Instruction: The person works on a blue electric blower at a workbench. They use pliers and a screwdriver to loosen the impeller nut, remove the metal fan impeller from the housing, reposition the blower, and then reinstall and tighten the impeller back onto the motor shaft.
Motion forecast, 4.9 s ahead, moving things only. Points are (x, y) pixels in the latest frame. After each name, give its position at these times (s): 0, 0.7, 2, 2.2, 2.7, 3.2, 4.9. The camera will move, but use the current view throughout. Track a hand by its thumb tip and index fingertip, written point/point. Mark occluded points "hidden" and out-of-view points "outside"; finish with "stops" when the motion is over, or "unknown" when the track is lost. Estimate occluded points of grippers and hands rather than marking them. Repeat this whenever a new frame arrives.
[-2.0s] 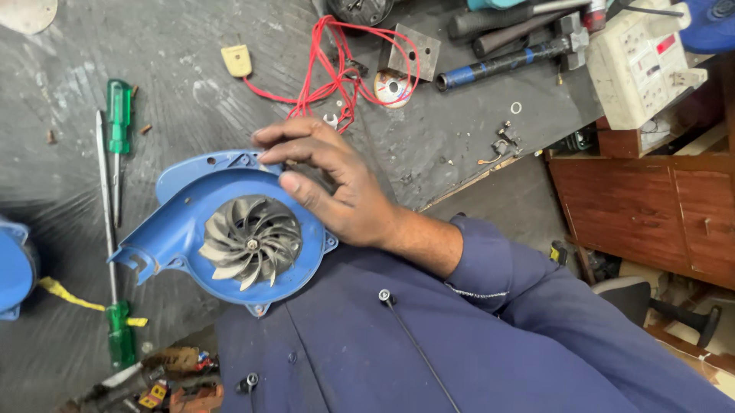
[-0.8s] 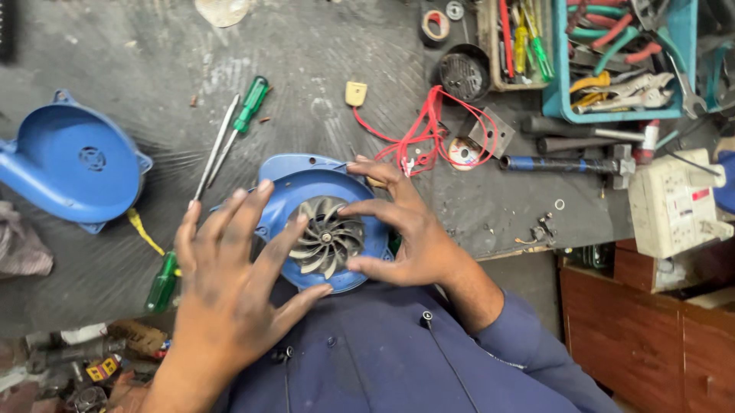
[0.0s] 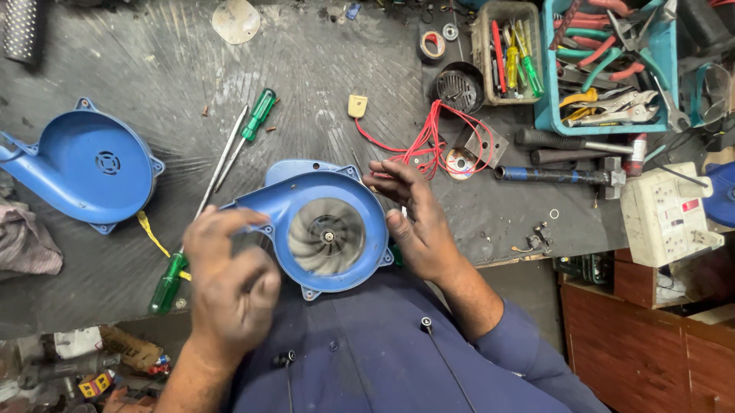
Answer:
blue blower body with impeller: (322, 228) (318, 236) (317, 231) (320, 234) (327, 213) (299, 233) (309, 235)
long green-handled screwdriver: (202, 206) (202, 206) (202, 206) (202, 206) (202, 206) (203, 204) outside
left hand: (296, 265)/(272, 244) (263, 239)/(246, 218) (265, 237)/(248, 212) (274, 240)/(257, 208) (303, 282)/(321, 265) (198, 263)/(186, 245) (270, 176)/(261, 152)
right hand: (388, 218)/(387, 163) (397, 231)/(412, 218) outside outside (386, 213)/(382, 160) (350, 241)/(352, 204) (689, 102)/(696, 90)

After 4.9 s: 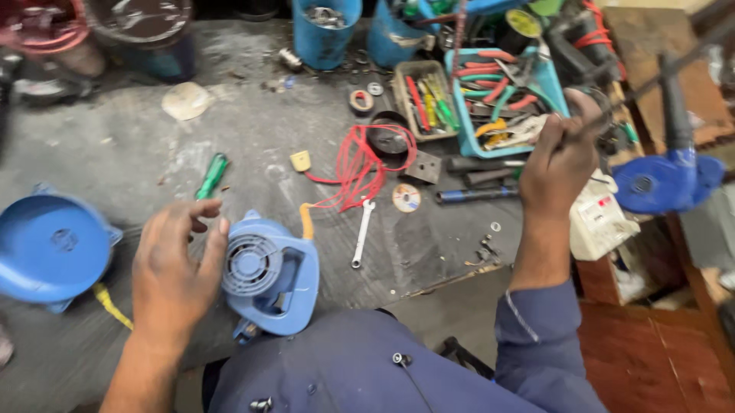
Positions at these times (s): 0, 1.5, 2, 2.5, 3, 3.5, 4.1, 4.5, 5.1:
blue blower body with impeller: (266, 275) (268, 275) (254, 279) (299, 258) (324, 251) (280, 271) (265, 275) stops
short green-handled screwdriver: (204, 193) (204, 193) (204, 193) (204, 193) (204, 193) (204, 193) (213, 176) (260, 269) (233, 365)
left hand: (224, 226)/(213, 206) (213, 232)/(253, 225) (185, 236)/(175, 218) (234, 350)/(233, 289) outside/(265, 341) (189, 352)/(198, 329) (187, 180)/(160, 149) (203, 298)/(219, 262) (153, 400)/(175, 377)

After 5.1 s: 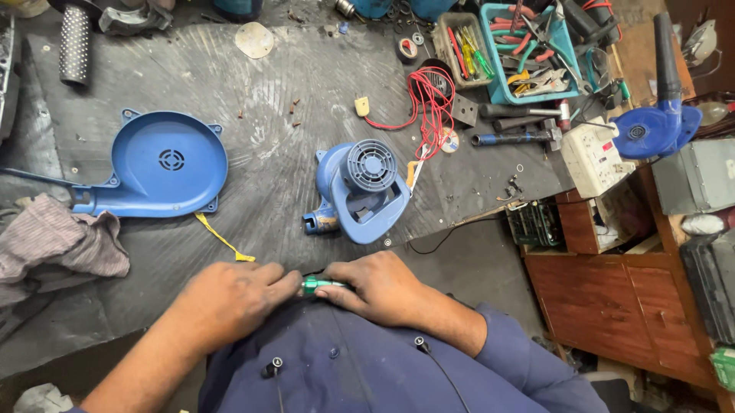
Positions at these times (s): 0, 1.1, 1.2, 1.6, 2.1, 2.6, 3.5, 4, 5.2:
short green-handled screwdriver: (308, 285) (314, 264) (313, 259) (320, 259) (307, 239) (308, 223) (309, 210) (300, 220) (283, 237)
left hand: (270, 296)/(284, 279) (313, 262)/(309, 258) (310, 259)/(309, 256) (322, 258)/(325, 252) (286, 229)/(304, 234) (304, 242)/(301, 214) (302, 228)/(308, 204) (298, 232)/(285, 215) (304, 240)/(282, 239)
right hand: (328, 295)/(333, 282) (341, 268)/(325, 279) (339, 265)/(329, 275) (349, 255)/(323, 265) (331, 252)/(314, 251) (352, 196)/(348, 151) (348, 191)/(342, 157) (351, 191)/(345, 161) (358, 199)/(350, 144)

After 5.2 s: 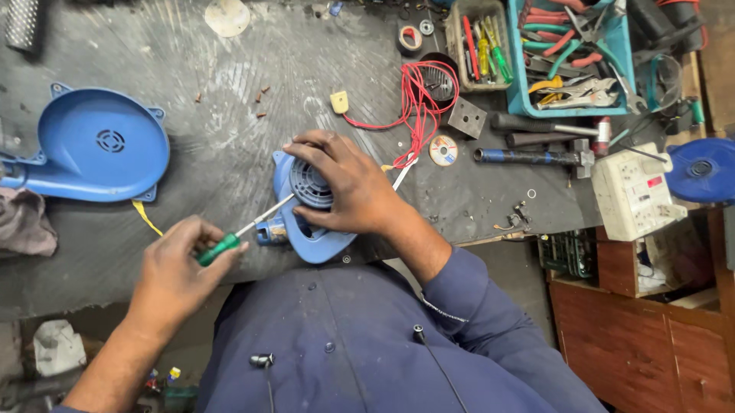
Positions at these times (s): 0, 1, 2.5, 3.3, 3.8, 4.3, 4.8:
short green-handled screwdriver: (238, 235) (239, 224) (225, 216) (230, 208) (218, 207) (215, 209) (196, 208)
left hand: (240, 248)/(217, 243) (235, 239)/(213, 235) (236, 227)/(227, 204) (244, 212)/(245, 190) (247, 204)/(243, 196) (249, 200)/(244, 194) (243, 204)/(234, 190)
right hand: (300, 212)/(286, 150) (301, 201)/(292, 155) (297, 201)/(287, 180) (294, 195)/(285, 174) (293, 196)/(285, 175) (291, 194)/(285, 175) (281, 186)/(278, 171)

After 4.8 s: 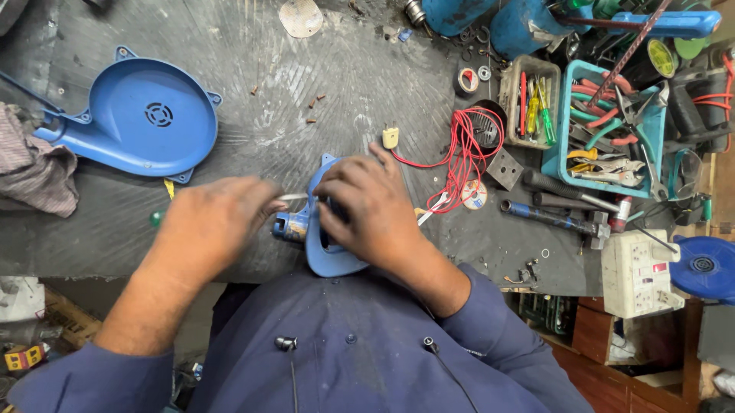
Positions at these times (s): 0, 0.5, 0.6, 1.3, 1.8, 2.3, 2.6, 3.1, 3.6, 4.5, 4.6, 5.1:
blue blower body with impeller: (334, 218) (368, 213) (373, 215) (381, 207) (372, 205) (367, 197) (362, 197) (354, 200) (357, 197) (366, 210) (357, 210) (361, 219)
short green-handled screwdriver: (235, 206) (282, 222) (301, 225) (329, 226) (346, 243) (355, 239) (341, 236) (308, 233) (292, 222) (457, 216) (445, 230) (419, 261)
small carbon brush with spring: hidden hidden hidden hidden hidden hidden (375, 189) (340, 168) (338, 90) (336, 96) stops
left hand: (282, 212)/(276, 196) (306, 228)/(305, 213) (313, 238)/(317, 224) (375, 234)/(374, 227) (356, 242)/(379, 202) (377, 223)/(381, 179) (358, 213)/(360, 174) (325, 208)/(322, 167) (309, 202)/(301, 184) (393, 217)/(404, 170) (380, 221)/(391, 183) (379, 232)/(411, 186)
right hand: (325, 205)/(326, 189) (403, 163)/(400, 161) (422, 170)/(420, 168) (437, 183)/(434, 177) (430, 181)/(428, 177) (422, 173)/(422, 168) (409, 167)/(408, 162) (351, 181)/(356, 162) (323, 107)/(324, 87) (457, 235)/(455, 217) (450, 249)/(450, 232) (426, 278)/(429, 262)

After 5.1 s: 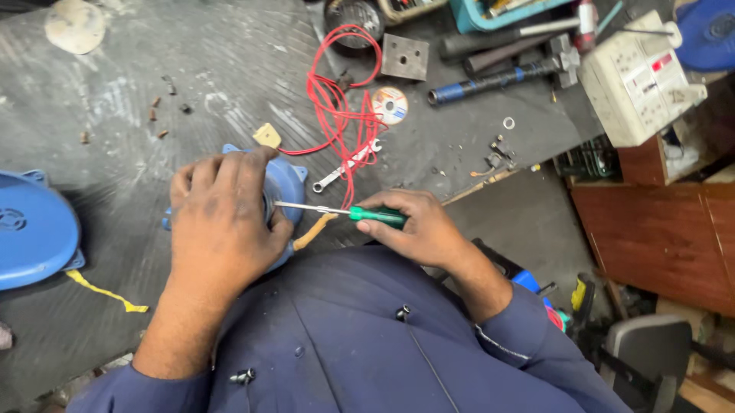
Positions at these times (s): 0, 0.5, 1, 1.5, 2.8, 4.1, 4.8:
blue blower body with impeller: (253, 206) (259, 212) (261, 213) (262, 208) (218, 217) (215, 212) (236, 210)
short green-handled screwdriver: (347, 212) (338, 208) (340, 210) (342, 208) (346, 199) (337, 198) (332, 195)
left hand: (276, 210)/(267, 148) (278, 206)/(259, 142) (274, 209)/(265, 144) (309, 220)/(310, 178) (327, 207)/(317, 202) (295, 198)/(293, 197) (257, 209)/(245, 188)
right hand: (361, 227)/(360, 208) (351, 212)/(345, 216) (355, 199)/(353, 228) (369, 216)/(351, 193) (378, 205)/(368, 186) (356, 205)/(361, 181) (328, 210)/(336, 189)

